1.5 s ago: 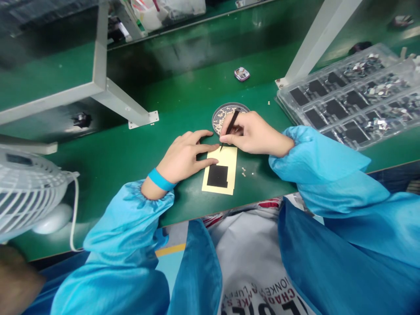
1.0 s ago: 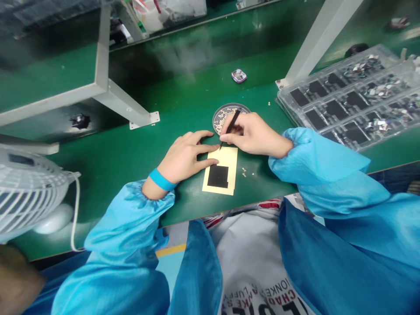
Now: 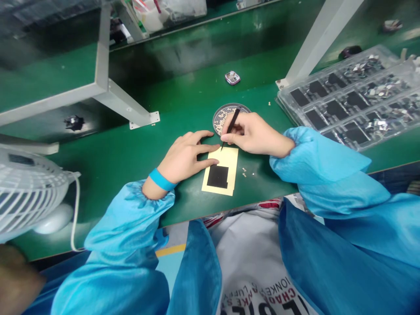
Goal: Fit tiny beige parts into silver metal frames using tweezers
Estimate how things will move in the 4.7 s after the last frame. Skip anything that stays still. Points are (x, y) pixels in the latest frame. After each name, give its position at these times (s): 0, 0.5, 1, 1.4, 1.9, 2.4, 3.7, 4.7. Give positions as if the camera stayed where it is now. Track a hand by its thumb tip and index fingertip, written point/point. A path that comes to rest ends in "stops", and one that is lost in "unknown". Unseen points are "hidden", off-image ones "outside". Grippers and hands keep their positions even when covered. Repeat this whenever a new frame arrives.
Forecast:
black tweezers: (230, 126) (231, 126) (231, 125) (230, 125) (240, 116) (251, 113) (257, 115) (250, 118)
yellow sheet with black stickers: (220, 171) (220, 171) (220, 171) (220, 171) (225, 174) (226, 176) (213, 164) (207, 173)
left hand: (217, 161)/(219, 148) (217, 161)/(219, 148) (217, 161)/(219, 148) (216, 161)/(219, 148) (219, 166)/(214, 153) (220, 165)/(216, 156) (213, 145)/(206, 148) (207, 141)/(206, 145)
right hand: (220, 138)/(224, 137) (221, 137)/(224, 136) (221, 137)/(225, 136) (221, 137)/(226, 136) (221, 130)/(229, 126) (229, 126)/(235, 123) (233, 127)/(242, 122) (232, 134)/(239, 125)

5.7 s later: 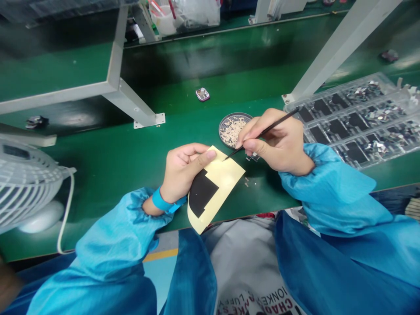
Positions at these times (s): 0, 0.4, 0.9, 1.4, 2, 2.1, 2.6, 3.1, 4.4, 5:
black tweezers: (262, 133) (265, 133) (269, 135) (269, 133) (274, 121) (279, 106) (269, 106) (272, 100) (281, 95) (255, 123)
yellow sheet with black stickers: (213, 185) (214, 185) (213, 183) (214, 181) (215, 178) (215, 178) (215, 173) (224, 178) stops
pink smartwatch case: (203, 94) (203, 94) (203, 94) (203, 94) (203, 94) (203, 94) (203, 94) (203, 94) (195, 118) (202, 138)
left hand: (217, 151)/(216, 155) (218, 151)/(217, 155) (216, 149)/(213, 154) (216, 149)/(214, 153) (221, 152)/(217, 154) (223, 154)/(220, 153) (211, 154)/(214, 139) (221, 169)/(221, 147) (202, 125)/(194, 109) (221, 130)/(220, 132)
right hand: (245, 152)/(251, 141) (247, 152)/(252, 140) (244, 159)/(250, 144) (246, 152)/(252, 141) (254, 128)/(259, 123) (262, 110)/(265, 107) (257, 101)/(254, 94) (259, 98)/(257, 92) (267, 88)/(262, 93) (235, 125)/(240, 122)

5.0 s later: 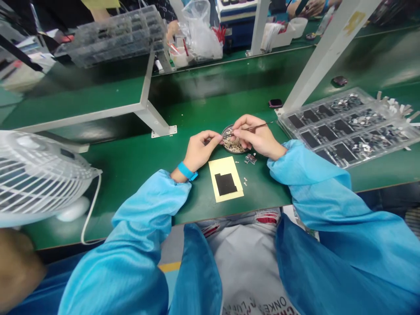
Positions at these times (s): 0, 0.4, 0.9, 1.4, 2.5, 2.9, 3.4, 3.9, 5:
black tweezers: (248, 129) (251, 127) (246, 128) (230, 152) (240, 148) (239, 149) (238, 147) (241, 140) (250, 150)
pink smartwatch case: (207, 140) (207, 141) (208, 138) (206, 148) (208, 158) (207, 158) (207, 158) (203, 154) (202, 148)
left hand: (222, 135)/(222, 138) (183, 115)/(187, 120) (208, 139)/(202, 130) (219, 160)/(213, 145) (218, 159)/(213, 154) (218, 159)/(213, 154) (218, 159)/(213, 154) (217, 149)/(212, 151) (217, 155)/(210, 140)
right hand: (232, 130)/(237, 129) (235, 126)/(240, 127) (231, 137)/(233, 137) (220, 164)/(223, 161) (225, 157)/(224, 153) (225, 157)/(223, 154) (224, 155)/(222, 153) (224, 149)/(228, 144) (247, 163)/(254, 157)

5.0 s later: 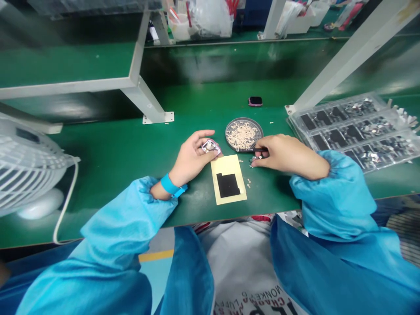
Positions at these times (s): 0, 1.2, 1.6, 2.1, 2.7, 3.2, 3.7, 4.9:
black tweezers: (257, 150) (240, 142) (239, 141) (240, 142) (241, 143) (238, 145) (234, 139) (244, 135)
pink smartwatch case: (211, 147) (223, 149) (223, 149) (224, 149) (224, 148) (226, 151) stops
left hand: (222, 153)/(215, 135) (225, 159)/(225, 137) (227, 158)/(224, 137) (228, 159)/(225, 138) (229, 158)/(226, 139) (230, 159)/(230, 144) (229, 156)/(226, 140) (225, 157)/(218, 136)
right hand: (252, 163)/(261, 158) (226, 152)/(235, 159) (227, 148)/(238, 158) (227, 155)/(235, 144) (226, 156)/(232, 141) (221, 158)/(229, 152) (219, 156)/(229, 153) (233, 144)/(235, 146)

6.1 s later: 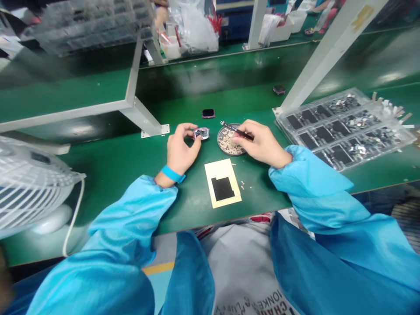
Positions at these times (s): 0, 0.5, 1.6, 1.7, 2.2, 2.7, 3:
black tweezers: (237, 131) (232, 143) (250, 111) (253, 109) (242, 136) (227, 156) (227, 157)
pink smartwatch case: (201, 134) (216, 148) hidden hidden (174, 117) stops
pink smartwatch case: (208, 113) (208, 113) (198, 115) (195, 112) (197, 133) (200, 150) (207, 167)
left hand: (202, 141)/(199, 131) (216, 152)/(218, 143) (201, 120)/(198, 107) (203, 115)/(200, 107) (195, 121)/(203, 124) (202, 154)/(205, 143) (209, 164)/(218, 162)
right hand: (231, 140)/(235, 139) (228, 150)/(227, 146) (243, 121)/(250, 134) (244, 118)/(247, 133) (228, 151)/(231, 146) (216, 171)/(219, 166) (216, 173)/(218, 168)

